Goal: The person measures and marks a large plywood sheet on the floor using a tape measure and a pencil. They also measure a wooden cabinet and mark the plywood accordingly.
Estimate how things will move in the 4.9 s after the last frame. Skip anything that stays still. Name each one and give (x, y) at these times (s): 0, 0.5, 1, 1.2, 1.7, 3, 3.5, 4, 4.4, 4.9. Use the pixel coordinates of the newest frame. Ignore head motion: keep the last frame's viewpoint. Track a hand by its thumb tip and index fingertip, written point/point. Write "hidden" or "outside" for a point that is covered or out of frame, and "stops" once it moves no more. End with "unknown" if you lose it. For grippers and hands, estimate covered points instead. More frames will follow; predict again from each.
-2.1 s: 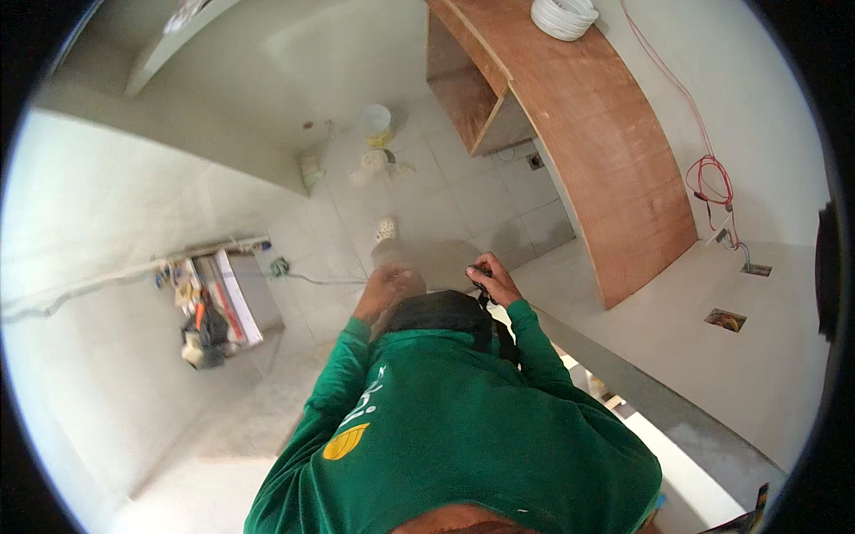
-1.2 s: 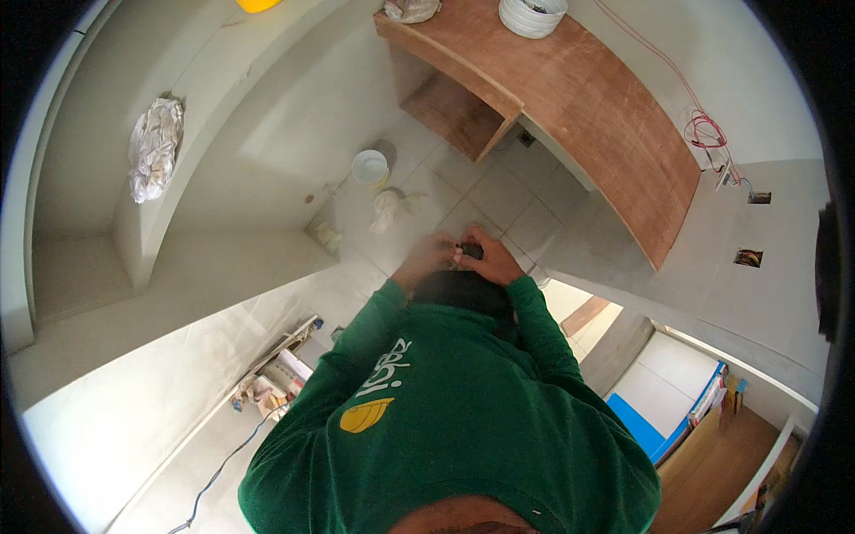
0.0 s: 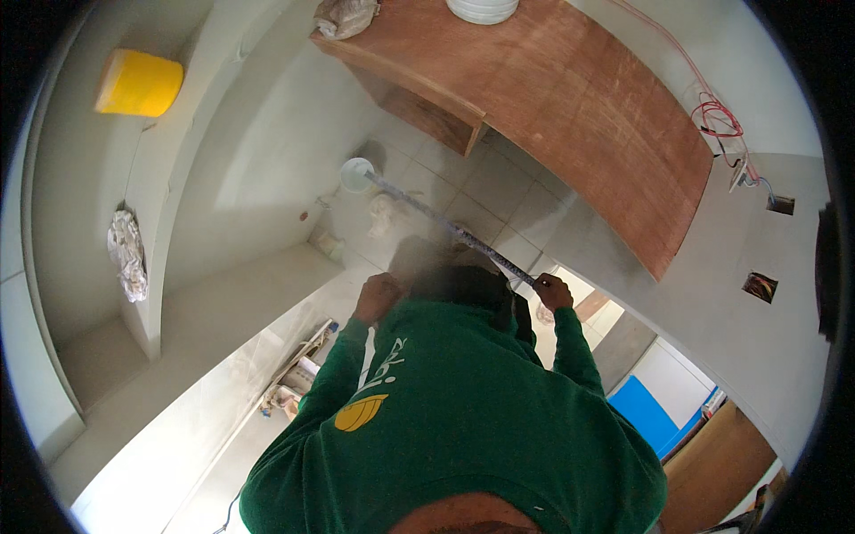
black tape measure: (540, 284) (540, 272) (496, 244) (505, 236) (517, 186) (508, 169) stops
left hand: (400, 288)/(396, 288) (391, 276)/(391, 275) (397, 234)/(395, 231) (435, 182)/(432, 185) (500, 205)/(500, 198) (500, 249)/(500, 250) stops
right hand: (535, 285)/(537, 284) (535, 270)/(535, 272) (493, 240)/(494, 243) (499, 231)/(502, 235) (514, 188)/(518, 187) (501, 168)/(506, 166) stops

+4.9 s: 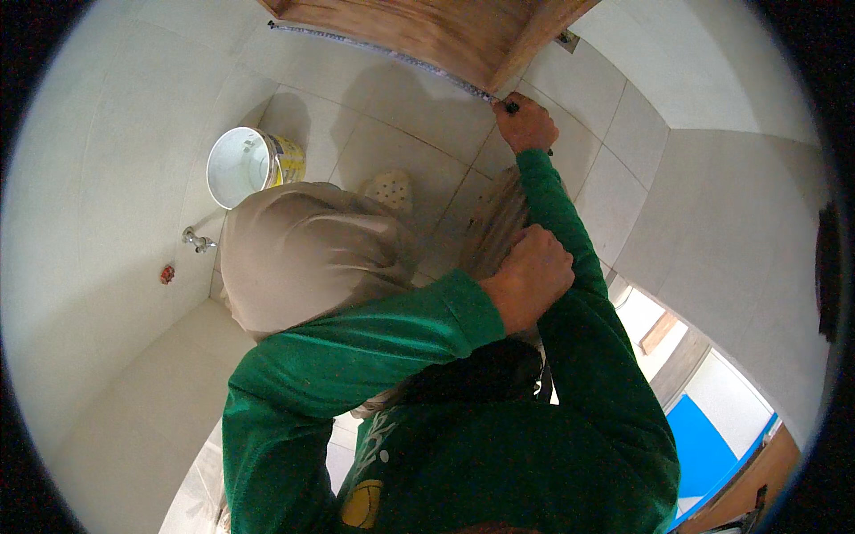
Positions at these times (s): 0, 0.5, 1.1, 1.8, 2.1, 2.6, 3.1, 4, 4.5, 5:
black tape measure: (510, 107) (511, 106) (513, 105) (514, 110) (516, 108) (508, 110) (510, 110) (506, 108) (575, 120) (751, 133)
left hand: (540, 282)/(540, 277) (544, 283)/(545, 278) (545, 285)/(546, 276) (547, 288)/(546, 281) (548, 287)/(545, 279) (537, 285)/(534, 281) (538, 285)/(533, 282) (539, 283)/(535, 279) (551, 242)/(555, 225) outside
right hand: (493, 104)/(505, 106) (494, 105)/(507, 106) (494, 103)/(508, 106) (496, 109)/(509, 108) (498, 106)/(510, 105) (492, 107)/(504, 108) (495, 105)/(507, 107) (492, 105)/(503, 106) (557, 111)/(569, 115) (734, 100)/(745, 121)

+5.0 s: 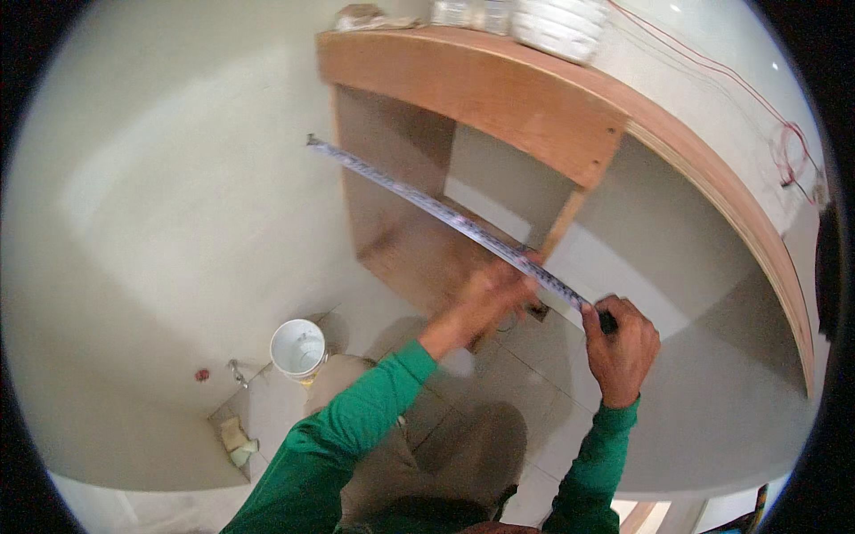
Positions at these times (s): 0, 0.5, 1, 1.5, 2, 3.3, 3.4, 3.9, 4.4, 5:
black tape measure: (605, 320) (655, 265) (681, 266) (673, 268) (672, 264) (630, 220) (627, 221) (633, 227) (624, 225) (621, 221)
left hand: (532, 280)/(538, 275) (486, 153)/(497, 169) (486, 131)/(506, 152) (490, 138)/(503, 140) (502, 144)/(514, 148) (507, 143)/(518, 144) (510, 146)/(520, 146) (517, 149)/(529, 149) (512, 151)/(520, 150) (505, 149)/(513, 147)
right hand: (590, 309)/(603, 316) (640, 251)/(651, 255) (667, 248)/(676, 255) (659, 246)/(670, 258) (661, 246)/(670, 254) (609, 210)/(625, 211) (610, 209)/(627, 211) (614, 210)/(627, 217) (614, 213)/(625, 213) (608, 209)/(619, 210)

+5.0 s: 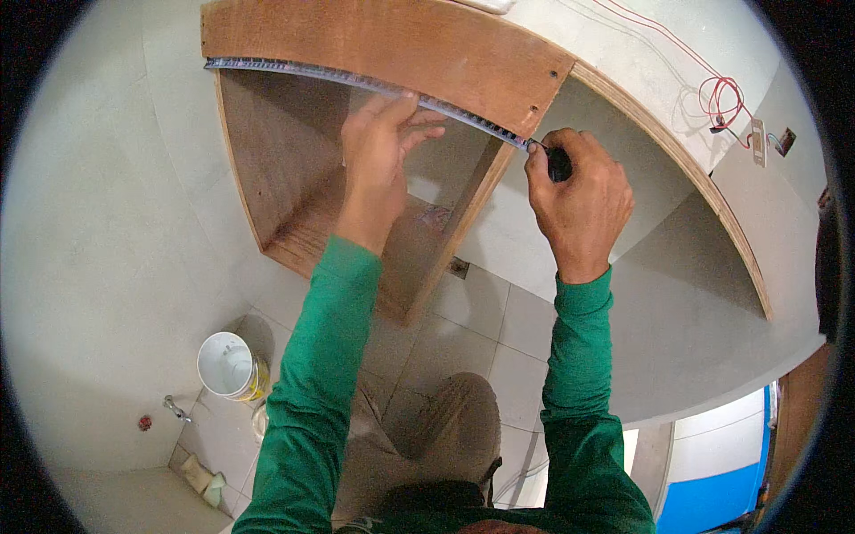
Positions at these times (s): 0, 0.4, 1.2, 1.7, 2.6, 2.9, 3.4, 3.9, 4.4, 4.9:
black tape measure: (556, 162) (559, 161) (554, 160) (436, 320) (423, 321) (420, 320) (420, 322) (419, 323) (416, 340) (415, 340)
left hand: (412, 97)/(421, 94) (414, 93)/(424, 91) (420, 94)/(427, 95) (470, 322)/(456, 306) (520, 427)/(517, 423) (518, 428)/(515, 422) (519, 432)/(514, 426) (521, 432)/(517, 427) (325, 282)/(326, 290) (321, 291)/(325, 294)
right hand: (540, 151)/(553, 151) (538, 152)/(553, 148) (534, 156)/(551, 148) (451, 328)/(457, 324) (414, 325)/(421, 321) (412, 323)/(419, 319) (413, 323)/(419, 318) (415, 323)/(418, 318) (410, 337)/(414, 331) (408, 340)/(413, 334)

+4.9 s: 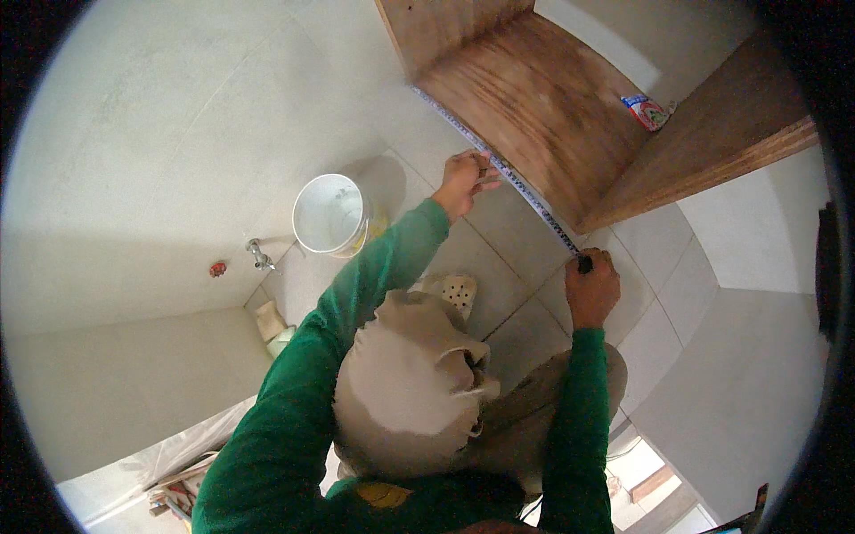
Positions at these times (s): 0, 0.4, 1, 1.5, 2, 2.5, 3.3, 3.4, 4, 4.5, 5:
black tape measure: (584, 263) (606, 274) (606, 269) (605, 278) (604, 273) (605, 273) (602, 284) (604, 285) (633, 331) (636, 359) (657, 368)
left hand: (486, 151)/(492, 156) (480, 151)/(483, 156) (480, 139)/(483, 142) (485, 136)/(492, 145) (485, 148)/(488, 153) (492, 148)/(492, 151) (449, 141)/(451, 136) (429, 133)/(432, 128) (421, 90)/(430, 91) (428, 98)/(432, 92) (395, 104)/(397, 100)
right hand: (576, 259)/(584, 255) (596, 266)/(603, 267) (599, 261)/(605, 261) (598, 269)/(605, 266) (597, 265)/(604, 264) (597, 262)/(602, 265) (596, 274)/(601, 279) (591, 276)/(597, 280) (648, 331)/(651, 336) (660, 367)/(662, 366) (650, 359)/(651, 357)

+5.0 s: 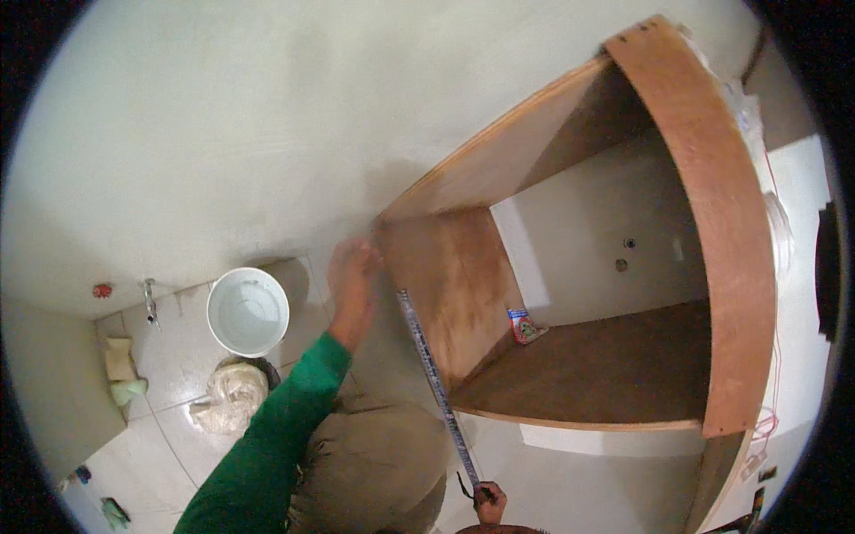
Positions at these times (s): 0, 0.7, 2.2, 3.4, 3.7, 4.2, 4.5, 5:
black tape measure: (484, 495) (484, 493) (398, 464) (416, 448) (421, 448) (419, 446) (420, 445) (438, 443)
right hand: (477, 488)/(478, 487) (480, 483)/(477, 487) (407, 454)/(406, 452) (414, 443)/(417, 444) (419, 442)/(422, 443) (417, 441)/(418, 442) (419, 441)/(420, 442) (435, 440)/(437, 440)

